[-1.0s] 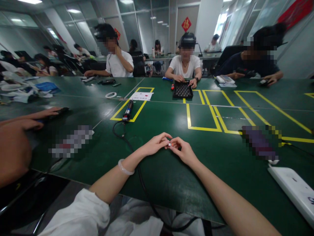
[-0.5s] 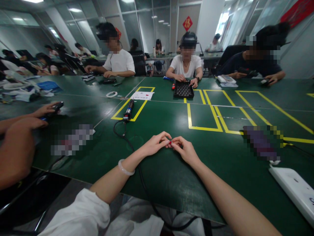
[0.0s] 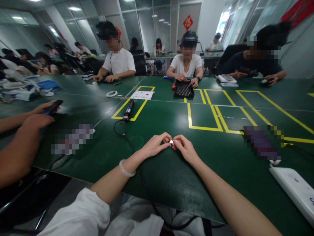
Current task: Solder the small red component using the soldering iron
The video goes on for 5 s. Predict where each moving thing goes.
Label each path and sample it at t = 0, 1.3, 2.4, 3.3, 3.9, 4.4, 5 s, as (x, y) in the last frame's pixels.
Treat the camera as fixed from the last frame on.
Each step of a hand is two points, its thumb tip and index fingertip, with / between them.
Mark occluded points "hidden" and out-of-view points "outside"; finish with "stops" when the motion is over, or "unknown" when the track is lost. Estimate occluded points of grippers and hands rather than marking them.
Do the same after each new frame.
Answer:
black and blue corded soldering tool: (129, 110) hidden (167, 130) (168, 129) (162, 126) (138, 110) (131, 107)
right hand: (174, 141)/(174, 142) (172, 145)/(171, 143) (174, 144)/(171, 143) (174, 145)/(169, 144) (171, 149)/(167, 144) (172, 148)/(168, 147) (172, 148)/(168, 147)

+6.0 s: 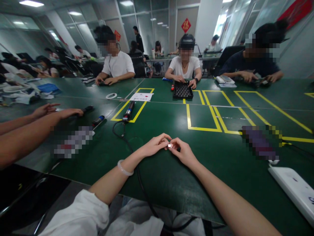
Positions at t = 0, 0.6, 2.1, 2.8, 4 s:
left hand: (169, 143)/(172, 140) (168, 144)/(170, 141) (167, 144)/(166, 147) (168, 146)/(169, 149) (167, 142)/(168, 144)

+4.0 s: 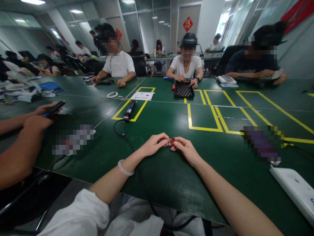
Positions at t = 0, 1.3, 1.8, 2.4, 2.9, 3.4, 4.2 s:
black and blue corded soldering tool: (130, 111) (130, 111) (131, 109) (136, 112) (162, 128) (168, 132) (168, 131)
left hand: (168, 141)/(170, 143) (169, 143)/(171, 137) (137, 120)/(131, 110) (141, 123)/(136, 119) (165, 144)/(162, 131) (170, 153)/(169, 136) (173, 145)/(169, 131)

